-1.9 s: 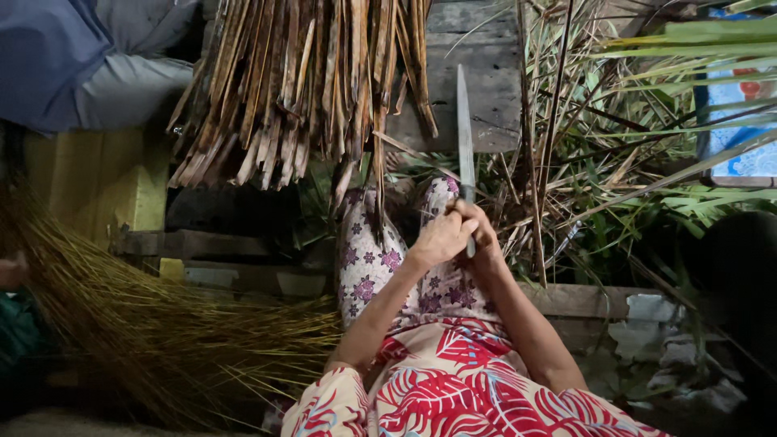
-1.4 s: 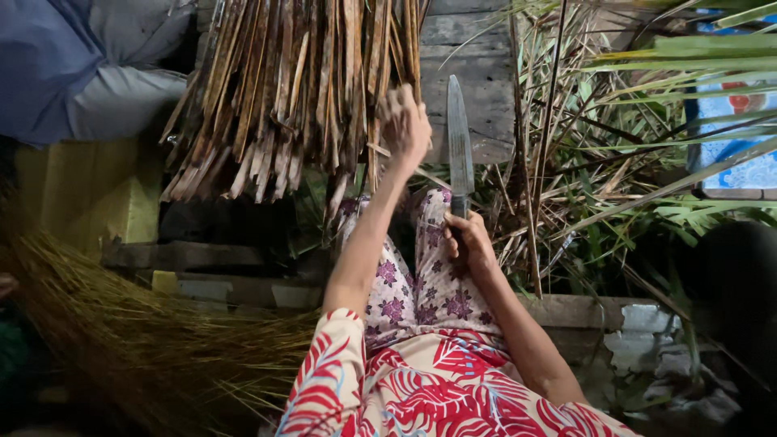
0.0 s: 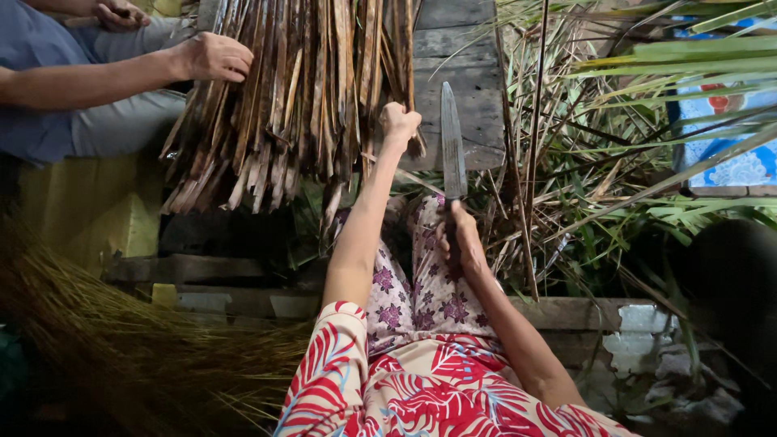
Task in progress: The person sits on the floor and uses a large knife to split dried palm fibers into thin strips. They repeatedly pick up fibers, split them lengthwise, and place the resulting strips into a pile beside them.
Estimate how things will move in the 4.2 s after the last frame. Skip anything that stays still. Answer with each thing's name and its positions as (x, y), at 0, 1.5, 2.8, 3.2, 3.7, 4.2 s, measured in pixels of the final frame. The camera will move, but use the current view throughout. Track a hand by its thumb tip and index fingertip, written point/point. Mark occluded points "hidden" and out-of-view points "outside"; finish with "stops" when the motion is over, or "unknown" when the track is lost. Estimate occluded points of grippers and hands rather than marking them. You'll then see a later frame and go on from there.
large knife with dark handle: (453, 168) (418, 141) (390, 175) (396, 176) (398, 181) (380, 164)
dried brown palm strip: (409, 67) (432, 99) (424, 137) (419, 147) (419, 159) (421, 153)
left hand: (410, 118)/(413, 122) (416, 184)/(420, 186) (407, 198)/(415, 206) (405, 197)/(411, 199) (407, 190)/(411, 196) (411, 200)/(414, 211)
right hand: (451, 201)/(437, 214) (440, 213)/(455, 201) (429, 230)/(431, 212) (435, 236)/(435, 213) (427, 233)/(428, 207) (423, 210)/(423, 185)

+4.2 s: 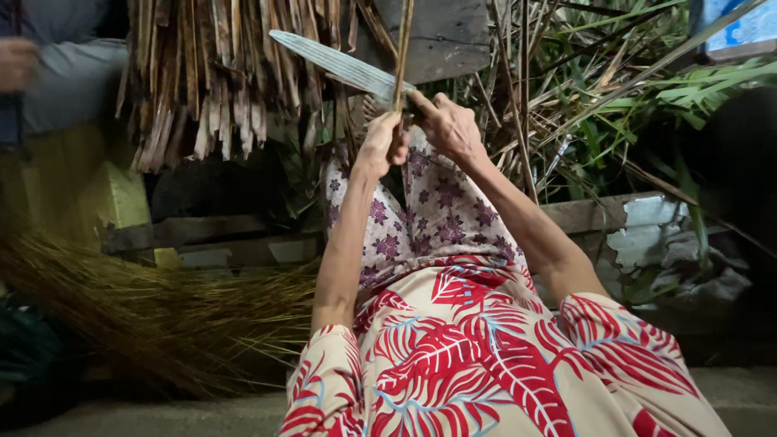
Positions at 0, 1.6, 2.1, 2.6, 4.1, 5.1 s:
large knife with dark handle: (358, 73) hidden (542, 37) (562, 69) (577, 73) (493, 126)
dried brown palm strip: (403, 51) (391, 108) (476, 92) (469, 103) (414, 128) (236, 101)
left hand: (399, 110)/(405, 122) (356, 227)/(359, 223) (427, 177)/(428, 192) (415, 165)/(417, 183) (324, 198)/(324, 200) (212, 223)/(227, 225)

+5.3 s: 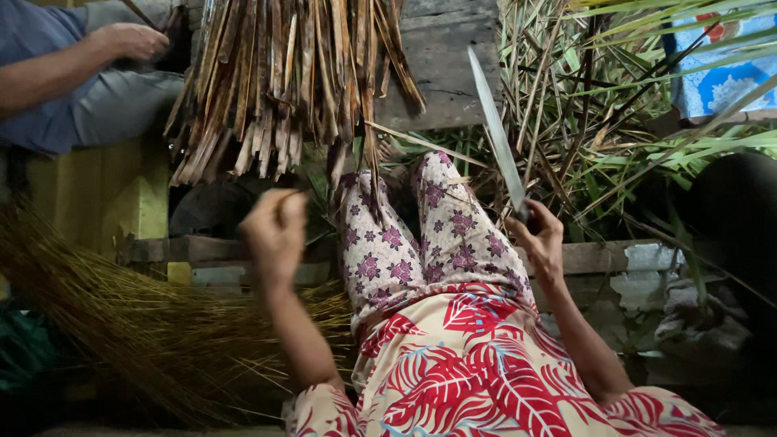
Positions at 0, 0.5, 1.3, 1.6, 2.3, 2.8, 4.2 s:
large knife with dark handle: (501, 148) (434, 121) (409, 121) (432, 106) (465, 95) (460, 95) (446, 125)
dried brown palm strip: (329, 112) (427, 92) (470, 100) (476, 103) (455, 120) (443, 126) (437, 141)
left hand: (298, 199)/(303, 198) (415, 156)/(423, 157) (422, 159)/(427, 150) (440, 156)/(437, 149) (423, 175)/(422, 172) (406, 195)/(405, 193) (397, 204)/(396, 205)
right hand: (502, 224)/(516, 202) (454, 195)/(473, 163) (446, 185)/(453, 152) (445, 156)/(455, 125) (468, 122)/(465, 102) (460, 113)/(451, 94) (450, 148)/(438, 120)

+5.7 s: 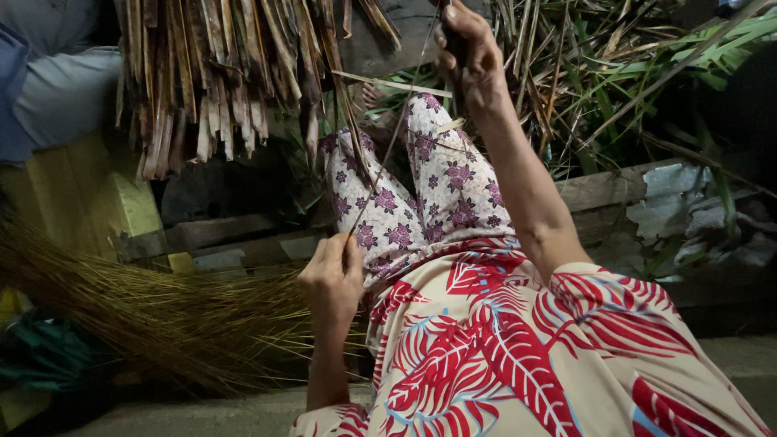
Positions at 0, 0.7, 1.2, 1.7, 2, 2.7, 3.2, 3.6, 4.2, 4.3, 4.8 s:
large knife with dark handle: (450, 18) (486, 12) (536, 1) (459, 46) (457, 53) (477, 47) (452, 62) (446, 61) (458, 56) (459, 57) (443, 72)
dried brown palm strip: (403, 112) (395, 106) (389, 74) (381, 35) (413, 29) (468, 37) (468, 51) (470, 44) (462, 53) (460, 54) (462, 45)
left hand: (351, 240)/(349, 236) (288, 293)/(283, 289) (242, 300)/(243, 302) (382, 80)/(389, 88) (404, 71)/(410, 81) (443, 92)/(444, 102) (454, 92)/(448, 89) (444, 88)/(446, 88) (437, 101)/(441, 96) (437, 98)/(435, 101) (437, 86)/(440, 90)
right hand: (454, 12)/(437, 7) outside/(515, 13) outside (470, 96)/(463, 52) (490, 104)/(464, 77) (477, 80)/(462, 34) (466, 114)/(443, 85) (459, 111)/(440, 71) (460, 91)/(444, 53) (462, 95)/(444, 51) (455, 114)/(436, 67)

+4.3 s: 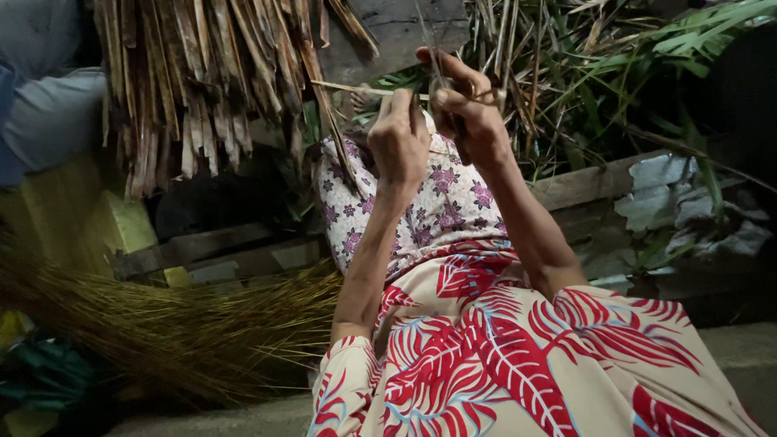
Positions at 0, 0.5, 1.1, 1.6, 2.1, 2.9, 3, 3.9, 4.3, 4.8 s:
large knife with dark handle: (432, 58) (419, 73) (443, 58) (453, 33) (434, 60) (456, 62) (465, 52) (500, 34) (521, 29) (538, 28)
dried brown palm strip: (435, 55) (437, 46) (436, 58) (429, 81) (432, 80) (427, 105) (430, 103) (422, 124) (403, 147) (389, 155)
left hand: (417, 99)/(415, 102) (416, 87)/(420, 91) (416, 115)/(416, 119) (404, 156)/(405, 158) (394, 164)/(393, 166) (386, 176)/(386, 178) (380, 184)/(381, 189) (338, 246)/(339, 248) (302, 272)/(300, 281) (280, 290)/(273, 301)
right hand: (436, 96)/(418, 53) (432, 115)/(413, 69) (445, 85)/(429, 44) (454, 63)/(435, 28) (444, 109)/(429, 64) (459, 93)/(439, 64) (470, 87)/(450, 58) (492, 45)/(484, 9) (521, 19)/(533, 17) (539, 10)/(538, 13)

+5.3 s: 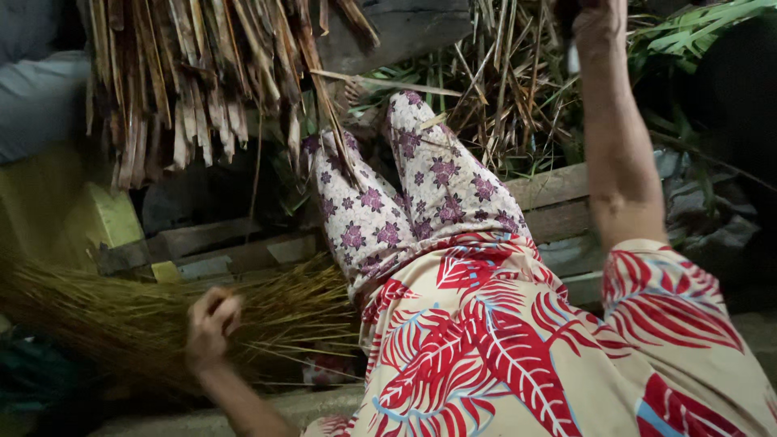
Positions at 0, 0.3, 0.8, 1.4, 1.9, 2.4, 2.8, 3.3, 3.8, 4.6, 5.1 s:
large knife with dark handle: (568, 18) outside (589, 14) (535, 78) (525, 97) (397, 102) (444, 90) (447, 98) (496, 74) (515, 61) (407, 83)
dried brown palm strip: (256, 176) (297, 119) (343, 106) (371, 93) (395, 84) (446, 111) (443, 123) (438, 129) (454, 130) (445, 133) (426, 138)
left hand: (237, 299)/(232, 313) (304, 206)/(305, 204) (348, 174)/(350, 178) (364, 138)/(376, 147) (378, 132)/(380, 134) (417, 132)/(411, 133) (426, 143)/(421, 145) (421, 156)/(417, 161) (407, 200)/(406, 205) (352, 251)/(353, 255) (405, 176)/(410, 174)
right hand: outside outside (588, 25)/(593, 33) (524, 112)/(536, 100) (518, 141)/(528, 123) (432, 157)/(425, 103) (443, 134)/(447, 119) (445, 130)/(438, 124) (499, 81)/(484, 76) (522, 58)/(515, 67) (440, 155)/(431, 117)

